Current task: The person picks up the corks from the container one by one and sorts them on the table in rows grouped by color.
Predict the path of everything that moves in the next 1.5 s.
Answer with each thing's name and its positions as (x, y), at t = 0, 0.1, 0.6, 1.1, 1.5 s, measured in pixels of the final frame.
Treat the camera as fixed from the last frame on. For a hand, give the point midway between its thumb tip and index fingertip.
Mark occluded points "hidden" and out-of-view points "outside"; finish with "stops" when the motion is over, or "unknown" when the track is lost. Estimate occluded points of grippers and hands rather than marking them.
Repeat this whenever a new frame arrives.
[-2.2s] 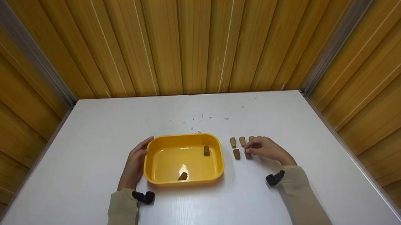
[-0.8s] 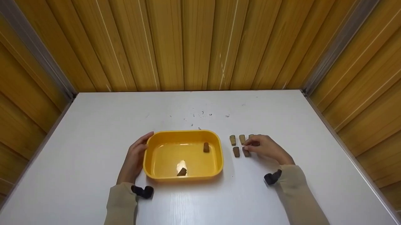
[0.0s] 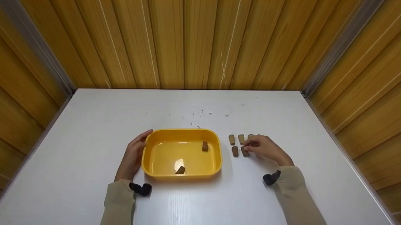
right hand: (247, 150) (247, 150) (247, 149) (245, 143) (236, 139)

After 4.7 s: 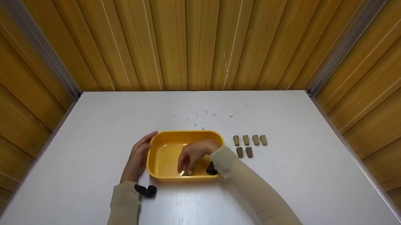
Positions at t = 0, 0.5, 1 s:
right hand: (187, 175) (189, 173) (193, 167)

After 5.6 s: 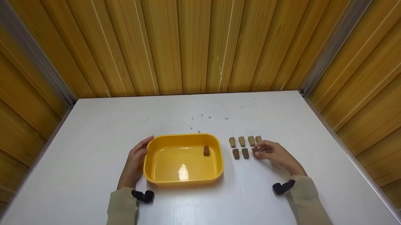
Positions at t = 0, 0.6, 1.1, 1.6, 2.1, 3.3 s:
right hand: (259, 153) (259, 153) (259, 153) (260, 152) (257, 146) (226, 139)

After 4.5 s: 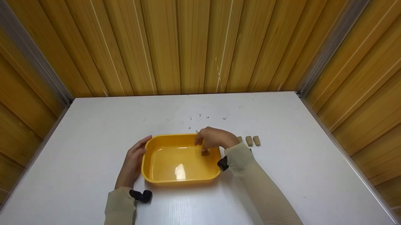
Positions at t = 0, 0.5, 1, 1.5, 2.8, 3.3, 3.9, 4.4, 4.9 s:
dark brown cork: (205, 152) (205, 152) (203, 153) (200, 153) (197, 155) (195, 155) (196, 151) (199, 147) (204, 140)
right hand: (203, 151) (203, 154) (206, 157) (204, 156) (200, 158) (198, 158) (197, 155) (200, 151) (206, 143)

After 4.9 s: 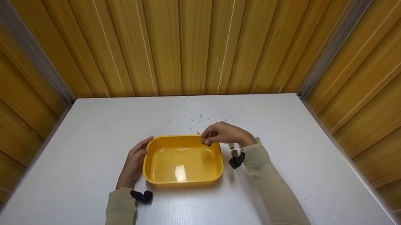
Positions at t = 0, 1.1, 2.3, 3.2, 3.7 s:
dark brown cork: (206, 141) (230, 137) (255, 147) (259, 154) (259, 154)
right hand: (207, 144) (232, 136) (257, 147) (262, 152) (262, 152)

